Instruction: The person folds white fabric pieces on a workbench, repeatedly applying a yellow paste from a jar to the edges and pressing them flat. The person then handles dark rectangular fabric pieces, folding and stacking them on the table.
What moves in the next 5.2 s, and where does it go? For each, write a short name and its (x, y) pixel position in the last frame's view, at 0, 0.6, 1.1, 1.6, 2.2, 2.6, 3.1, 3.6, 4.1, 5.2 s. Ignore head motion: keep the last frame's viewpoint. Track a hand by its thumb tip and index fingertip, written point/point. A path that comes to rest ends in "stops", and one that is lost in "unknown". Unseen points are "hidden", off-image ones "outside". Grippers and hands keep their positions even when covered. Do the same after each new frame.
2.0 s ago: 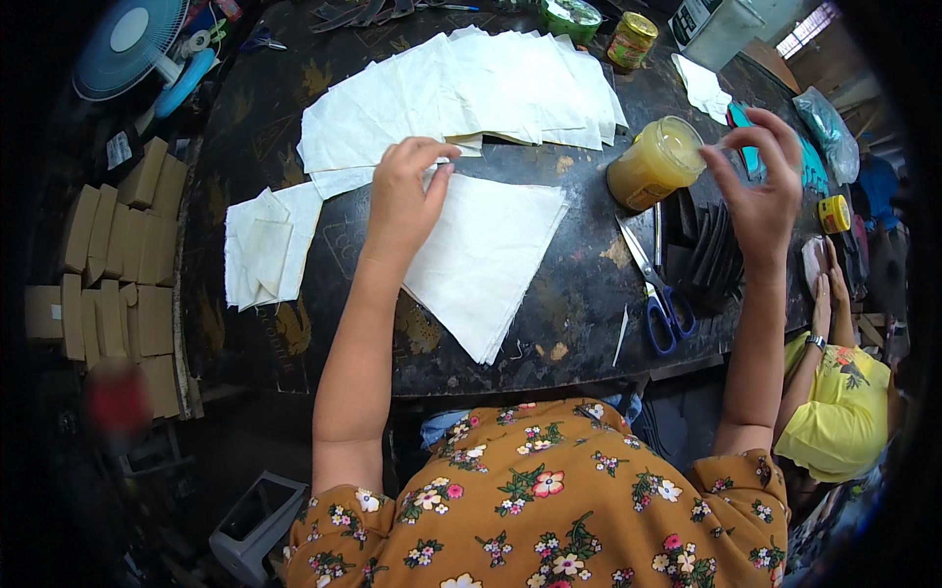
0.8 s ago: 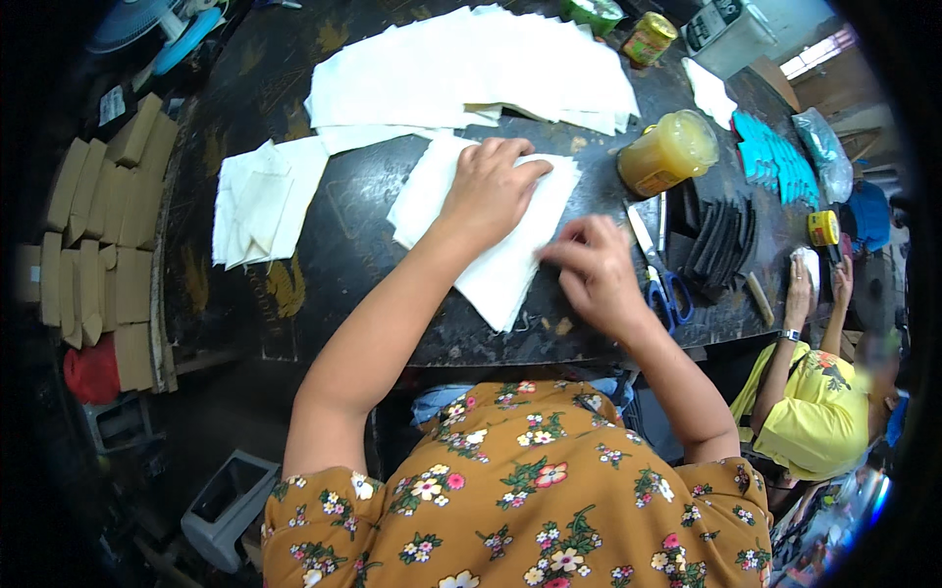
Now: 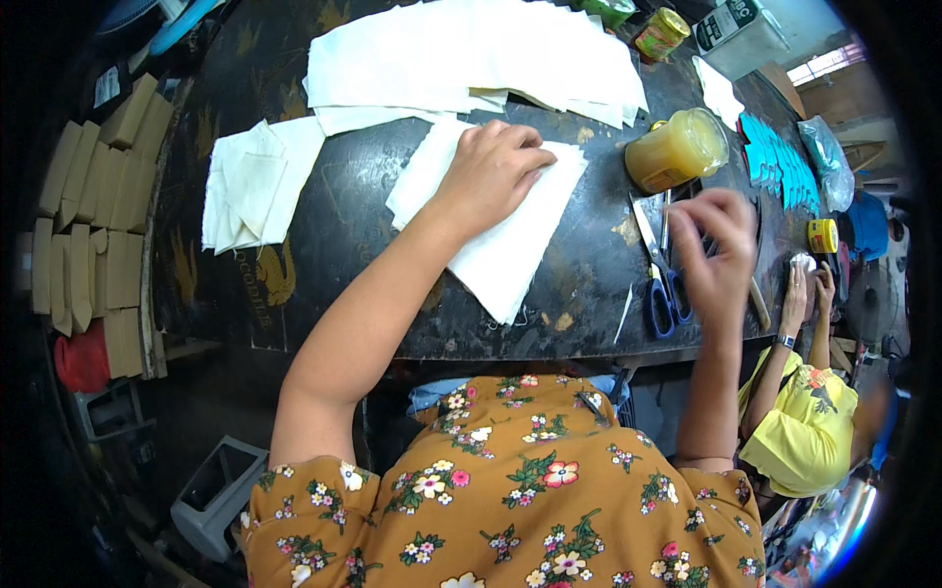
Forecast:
white fabric piece: (490, 218) (490, 218) (490, 218) (490, 218) (489, 214) (489, 217) (536, 97) (573, 67) (566, 59) (566, 59)
left hand: (533, 173)/(548, 161) (537, 167)/(551, 155) (533, 171)/(548, 157) (527, 169)/(543, 145) (527, 156)/(534, 153) (522, 193)/(533, 186) outside (568, 10)/outside (655, 375)/(678, 354) (513, 155)/(528, 142)
right hand: (666, 223)/(671, 208) (542, 336)/(506, 317) (553, 313)/(517, 287) (592, 189)/(567, 159) (617, 180)/(629, 122) (599, 177)/(596, 107) (572, 253)/(601, 180) (558, 290)/(582, 220) (607, 160)/(631, 106) (705, 192)/(720, 175)

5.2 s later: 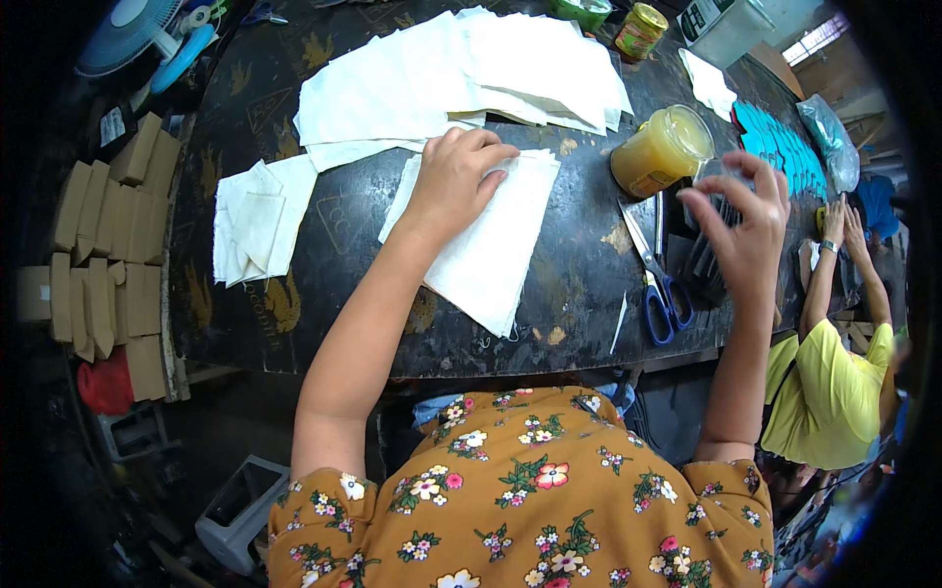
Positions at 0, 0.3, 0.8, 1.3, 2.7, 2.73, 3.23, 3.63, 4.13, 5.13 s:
white fabric piece: (478, 235) (478, 235) (478, 235) (478, 235) (478, 235) (478, 235) (478, 235) (478, 235) (478, 237) (508, 108)
left hand: (500, 173)/(513, 159) (502, 179)/(526, 164) (514, 181)/(531, 167) (516, 189)/(529, 166) (517, 194)/(532, 168) (517, 194)/(532, 168) (513, 189)/(528, 162) (512, 186)/(522, 146) (513, 172)/(515, 162) (512, 14)/(516, 4)
right hand: (691, 192)/(705, 172) (570, 191)/(551, 169) (586, 189)/(566, 165) (575, 207)/(558, 191) (552, 320)/(519, 290) (547, 327)/(513, 296) (540, 347)/(502, 334) (578, 209)/(541, 179) (582, 203)/(557, 177) (604, 197)/(600, 140)

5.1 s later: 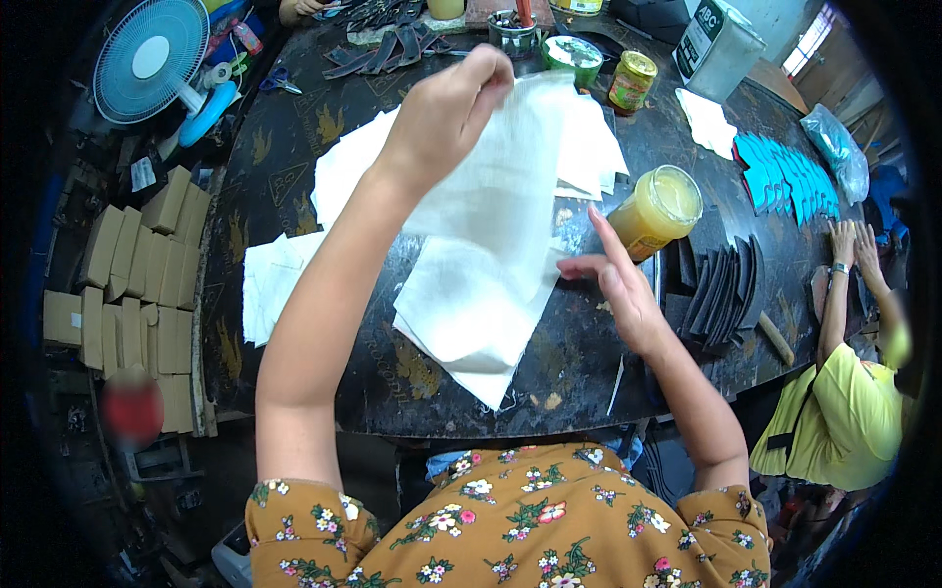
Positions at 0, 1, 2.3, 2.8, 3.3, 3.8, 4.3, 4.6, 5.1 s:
white fabric piece: (497, 191) (524, 136) (524, 136) (524, 136) (524, 136) (524, 136) (524, 136) (524, 136) hidden
white fabric piece: (471, 331) (471, 331) (471, 331) (471, 331) (471, 331) (471, 331) (471, 331) (485, 308) (472, 218)
left hand: (495, 94)/(497, 83) (527, 264)/(542, 255) (533, 258)/(546, 240) (528, 251)/(538, 233) (527, 250)/(537, 230) (526, 251)/(535, 231) (520, 237)/(523, 222) (524, 232)/(525, 225) (462, 120)/(463, 108)
right hand: (593, 270)/(592, 209) (678, 263)/(688, 240) (595, 342)/(574, 320) (679, 204)/(704, 184) (553, 360)/(527, 332) (559, 358)/(529, 335) (592, 325)/(564, 300) (579, 230)/(572, 179) (583, 219)/(567, 183)

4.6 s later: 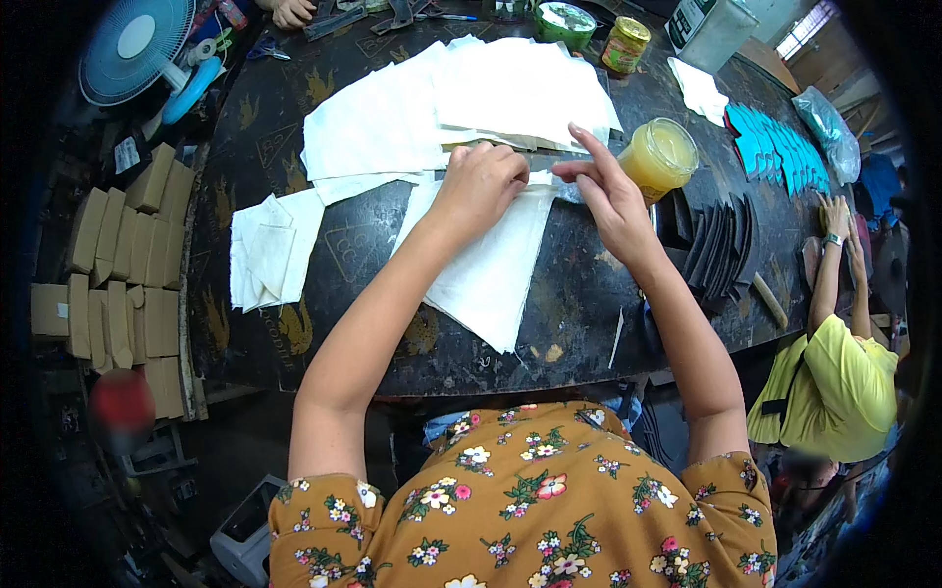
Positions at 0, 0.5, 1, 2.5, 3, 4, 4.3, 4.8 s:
white fabric piece: (483, 257) (470, 162) (484, 91) stops
left hand: (518, 186)/(519, 178) (460, 69)/(462, 56) (462, 46)/(470, 10) (511, 213)/(528, 184) (510, 208)/(522, 179) stops
right hand: (575, 180)/(568, 131) (581, 168)/(562, 137) (662, 203)/(686, 160) (563, 204)/(546, 183) (660, 174)/(684, 145) (569, 256)/(538, 240) (562, 282)/(529, 255) (554, 328)/(520, 301)

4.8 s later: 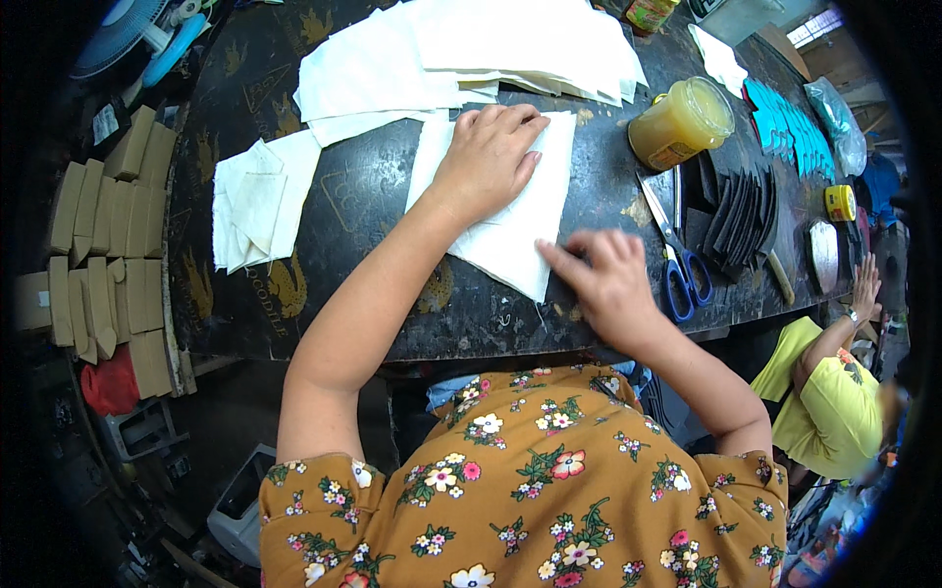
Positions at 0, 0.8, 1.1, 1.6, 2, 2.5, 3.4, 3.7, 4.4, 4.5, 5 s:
white fabric piece: (496, 203) (496, 203) (496, 199) (492, 178) (465, 22) stops
left hand: (532, 155)/(543, 119) (523, 135)/(526, 100) (529, 137)/(527, 120) (486, 115)/(483, 103) outside (519, 118)/(530, 99) (536, 159)/(548, 115) (536, 160)/(546, 126) stops
right hand: (576, 286)/(541, 255) (601, 184)/(586, 171) (595, 180)/(574, 150) (597, 171)/(580, 100) (596, 182)/(587, 108) (691, 143)/(711, 108) (589, 163)/(565, 139) (584, 188)/(567, 172) (676, 163)/(690, 133) (693, 136)/(716, 107) (690, 192)/(696, 171)

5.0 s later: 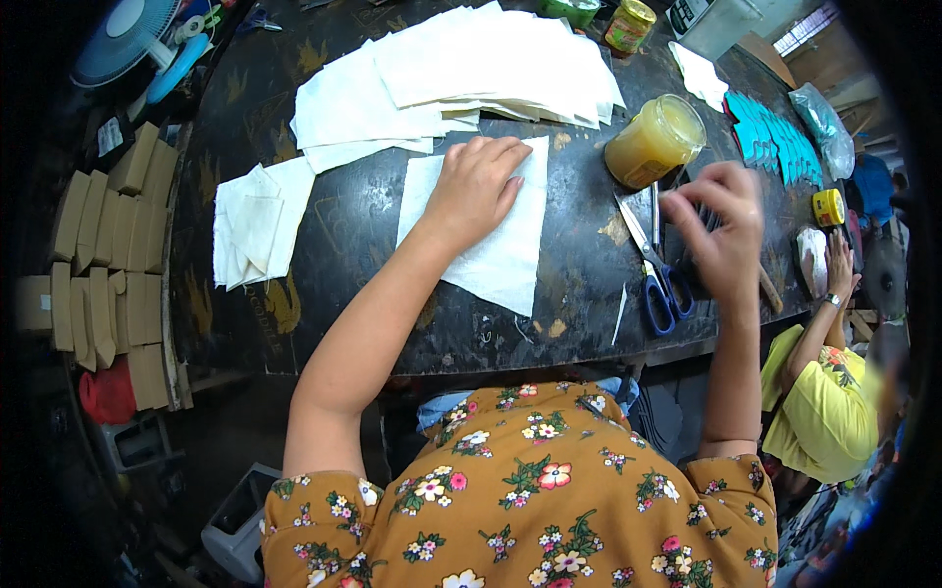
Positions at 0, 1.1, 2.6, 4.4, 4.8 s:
stack of dark rectangular fabric pieces: (718, 234) (718, 234) (718, 234) (776, 209) (561, 36)
left hand: (515, 181)/(526, 149) (513, 178)/(523, 148) (659, 241)/(654, 205) (781, 255)/(758, 167) (524, 45)/(518, 15)
right hand: (663, 208)/(669, 187) (575, 265)/(544, 247) (767, 235)/(789, 215) (794, 250)/(773, 212) (693, 197)/(736, 155)

